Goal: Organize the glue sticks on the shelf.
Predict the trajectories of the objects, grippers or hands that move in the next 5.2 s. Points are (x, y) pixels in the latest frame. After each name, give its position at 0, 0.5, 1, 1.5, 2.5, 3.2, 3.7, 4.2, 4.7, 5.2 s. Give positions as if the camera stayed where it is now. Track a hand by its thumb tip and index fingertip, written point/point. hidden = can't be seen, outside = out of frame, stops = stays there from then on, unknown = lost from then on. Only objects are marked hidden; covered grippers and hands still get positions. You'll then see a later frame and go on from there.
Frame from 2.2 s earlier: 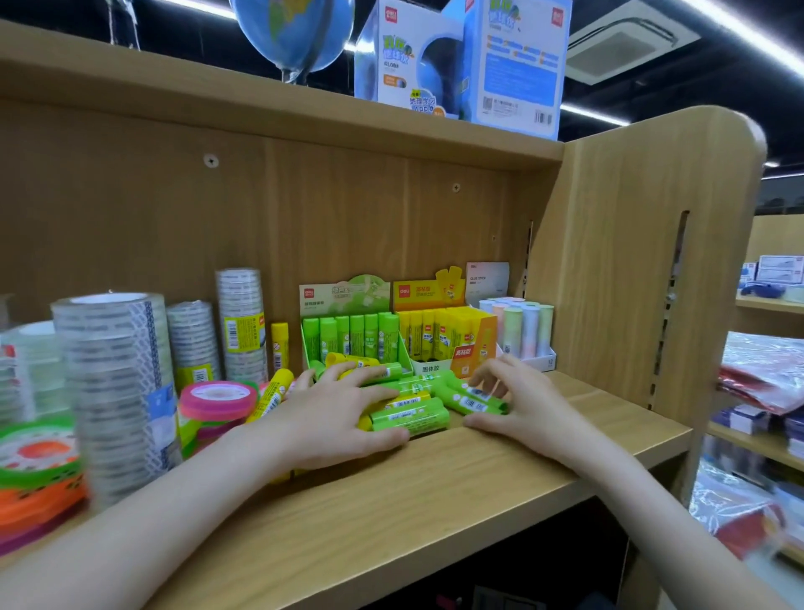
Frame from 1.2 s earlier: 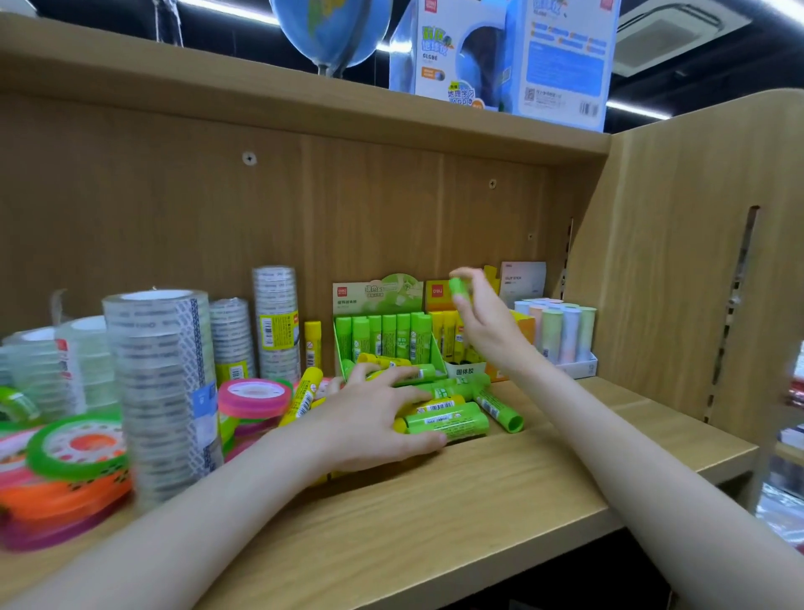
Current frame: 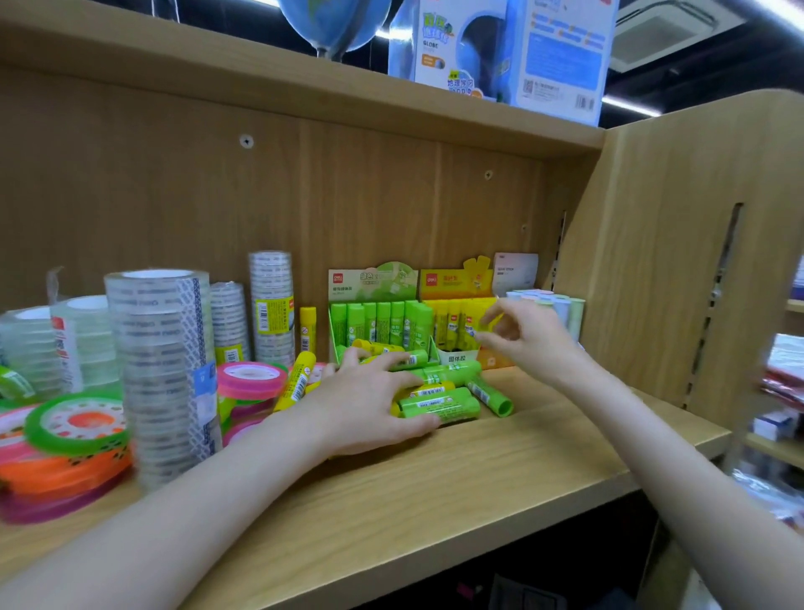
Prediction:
green glue stick: (489, 396) (451, 319) (429, 334) hidden hidden (428, 329) stops
yellow glue stick: (377, 348) (377, 348) (377, 348) (377, 348) (362, 341) (469, 296) (470, 319) hidden hidden hidden
yellow glue stick: hidden hidden hidden hidden hidden (402, 355) (401, 343) (399, 331) (397, 320) (464, 299)
left hand: (441, 419)/(429, 374) (439, 416)/(426, 374) (439, 415)/(423, 375) (436, 416)/(421, 372) (433, 412)/(414, 353) (432, 414)/(409, 350) (433, 414)/(408, 349) (434, 411)/(390, 352) stops
right hand: (471, 336)/(475, 318) (444, 329)/(438, 286) (421, 332)/(431, 311) (403, 344)/(389, 344) (373, 344)/(363, 327) (453, 312)/(463, 280) (452, 301)/(456, 294) (402, 348)/(386, 347) (401, 321)/(394, 311) (456, 307)/(460, 297)

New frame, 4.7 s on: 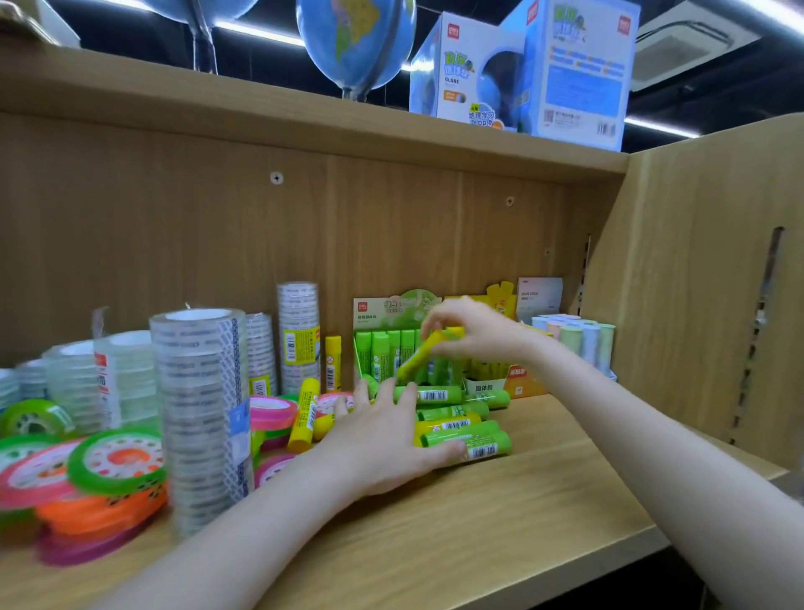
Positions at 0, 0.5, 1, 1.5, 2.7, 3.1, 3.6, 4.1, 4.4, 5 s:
yellow glue stick: (425, 351) (490, 328) hidden hidden hidden hidden hidden hidden hidden hidden
green glue stick: (433, 395) (433, 395) (433, 395) (426, 342) (431, 347) (432, 347) (427, 344) (425, 360) (431, 360) (424, 360)
left hand: (463, 445)/(417, 378) (464, 445)/(417, 377) (463, 445)/(407, 375) (460, 443)/(403, 407) (447, 420)/(408, 415) (437, 385)/(426, 381) (453, 454)/(442, 404) stops
right hand: (427, 351)/(420, 341) (482, 335)/(485, 325) (439, 391)/(419, 365) (416, 327)/(422, 314) (416, 355)/(420, 333) (425, 344)/(431, 316) (422, 341)/(423, 316) (425, 339)/(430, 324) (427, 335)/(431, 319) (433, 327)/(426, 318)

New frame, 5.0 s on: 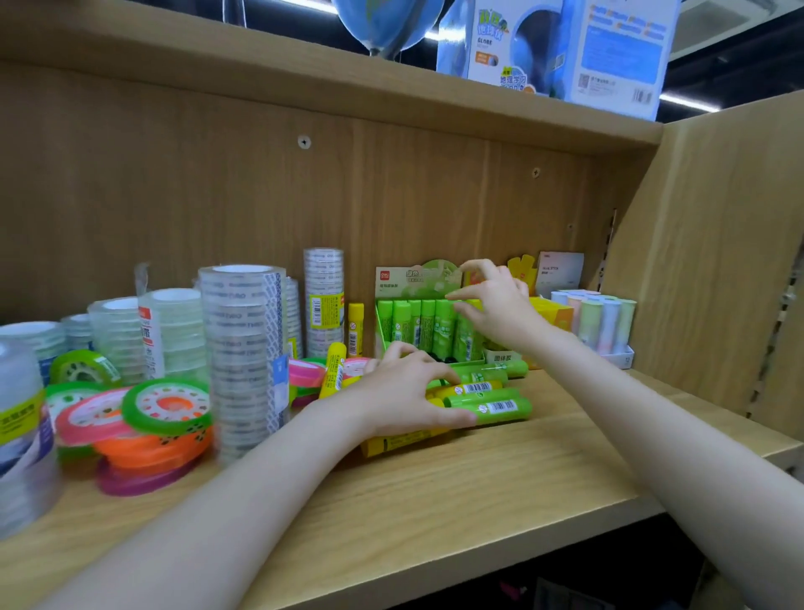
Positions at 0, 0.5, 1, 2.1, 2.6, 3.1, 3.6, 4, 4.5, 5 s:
green glue stick: (506, 369) (524, 373) (459, 318) (459, 327) hidden hidden hidden hidden hidden hidden
green glue stick: (477, 375) (477, 375) (477, 375) (490, 384) (538, 311) (482, 323) (480, 332) hidden hidden hidden
green glue stick: (482, 397) (482, 397) (482, 397) (482, 397) (500, 397) (432, 347) (442, 357) (460, 360) (465, 365) (465, 365)
green glue stick: (494, 409) (494, 409) (494, 409) (494, 409) (494, 409) (494, 409) (494, 409) (486, 398) (466, 305) (438, 319)
left hand: (477, 413)/(466, 373) (478, 415)/(465, 374) (478, 413)/(465, 376) (480, 414)/(483, 361) (497, 400)/(491, 375) (420, 340)/(422, 336) (427, 353)/(431, 353) (466, 392)/(458, 373) (453, 386)/(470, 358) (453, 385)/(469, 353)
right hand: (454, 297)/(446, 288) (525, 382)/(512, 362) (453, 318)/(452, 300) (510, 382)/(502, 374) (529, 313)/(527, 301) (462, 323)/(466, 307) (500, 411)/(488, 393) (490, 405)/(476, 389) (459, 294)/(458, 276) (424, 306)/(432, 290)

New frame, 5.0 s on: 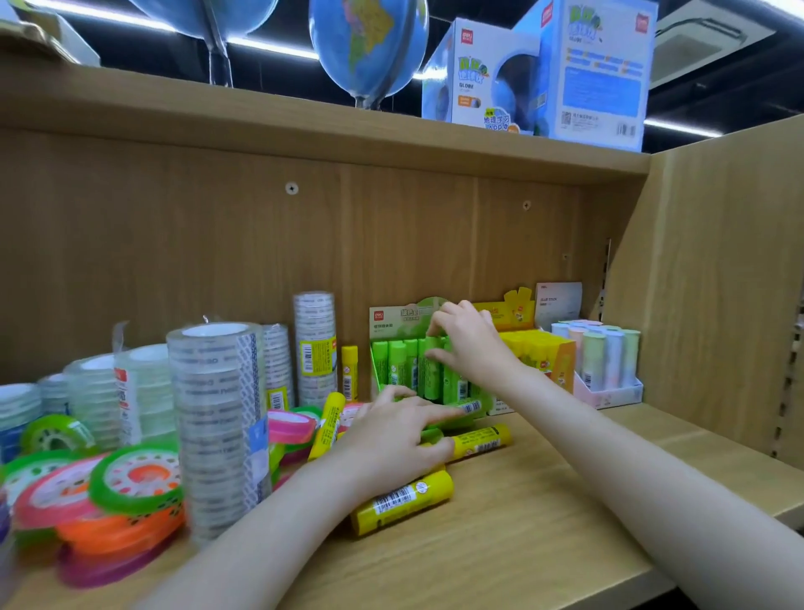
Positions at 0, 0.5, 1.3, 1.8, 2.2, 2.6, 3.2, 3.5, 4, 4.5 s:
green glue stick: (465, 407) (465, 407) (487, 379) (482, 372) (440, 341) (445, 353) (433, 377) (430, 369) hidden hidden
green glue stick: (436, 358) (432, 367) (455, 375) hidden hidden hidden hidden hidden hidden hidden
large yellow glue stick: (402, 502) (402, 502) (402, 502) (410, 514) (410, 511) (415, 512) stops
left hand: (453, 432)/(469, 396) (453, 433)/(469, 398) (445, 411)/(449, 397) (466, 506)/(466, 425) (470, 504)/(469, 425) (474, 504)/(480, 426) (469, 505)/(474, 431) (468, 506)/(473, 431) (469, 504)/(471, 431) (472, 502)/(442, 394)
right hand: (421, 345)/(428, 328) (420, 349)/(438, 338) (495, 361)/(493, 350) (484, 337)/(488, 336) (452, 304)/(452, 310) (436, 354)/(454, 346) (446, 367)/(412, 362) (458, 363)/(444, 343) (431, 361)/(440, 340) (395, 328)/(374, 309)

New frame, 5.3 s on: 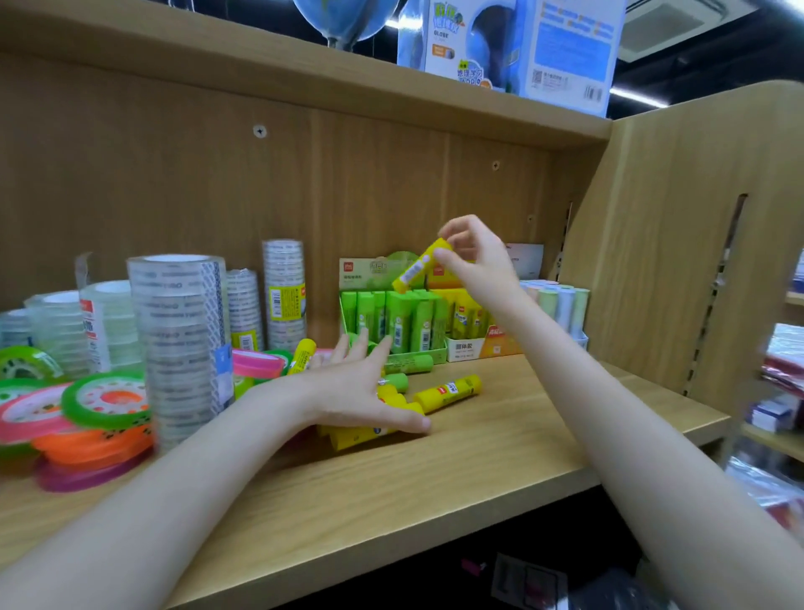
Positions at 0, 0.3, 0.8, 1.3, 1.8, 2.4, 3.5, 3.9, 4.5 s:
yellow glue stick: (447, 394) (447, 394) (439, 381) (435, 381) (484, 281) (497, 268) (478, 304) hidden hidden
yellow glue stick: (422, 265) (478, 295) (465, 309) hidden hidden hidden hidden hidden hidden
large yellow glue stick: (376, 428) (376, 428) (393, 423) (391, 423) (394, 428) (397, 431) (397, 431) (397, 431) (489, 336)
left hand: (429, 425)/(396, 330) (448, 417)/(478, 365) (446, 415)/(442, 363) (444, 412)/(436, 362) (438, 393)/(431, 362) (437, 395)/(427, 382) (435, 393)/(427, 390) (431, 386)/(419, 392) (395, 349)/(401, 353)
right hand: (434, 251)/(438, 238) (483, 282)/(484, 273) (454, 293)/(449, 286) (469, 320)/(444, 305) (483, 278)/(486, 272) (491, 273)/(508, 259) (452, 301)/(467, 292) (473, 294)/(477, 268) (469, 334)/(463, 304)

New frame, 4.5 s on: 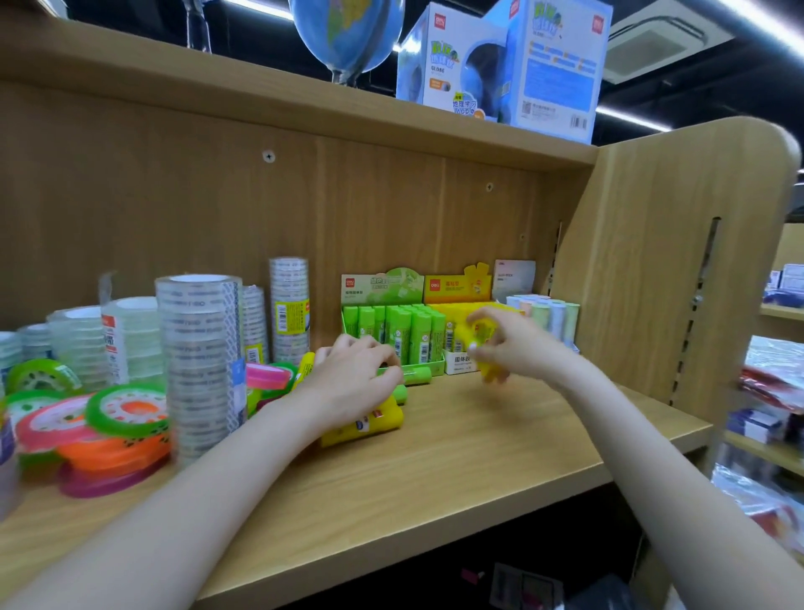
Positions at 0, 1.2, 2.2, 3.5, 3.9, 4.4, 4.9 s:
large yellow glue stick: (362, 425) (378, 422) (481, 330) hidden hidden hidden hidden
green glue stick: (410, 375) (410, 375) (410, 375) (437, 335) (424, 334) (422, 332) hidden
green glue stick: (396, 394) hidden hidden (376, 388) (376, 388) (383, 389) (394, 312)
large yellow glue stick: hidden (378, 403) (383, 412) (350, 426) (347, 426) (337, 429) (337, 429)
left hand: (397, 361)/(402, 365) (390, 375)/(393, 372) (409, 384)/(401, 380) (399, 391)/(388, 372) (404, 401)/(389, 366) (397, 407)/(384, 347) (375, 385)/(378, 341)
right hand: (466, 348)/(460, 319) (406, 420)/(397, 404) (465, 316)/(469, 314) (452, 309)/(459, 300) (406, 312)/(411, 310) (400, 389)/(385, 376) (398, 289)/(399, 280)

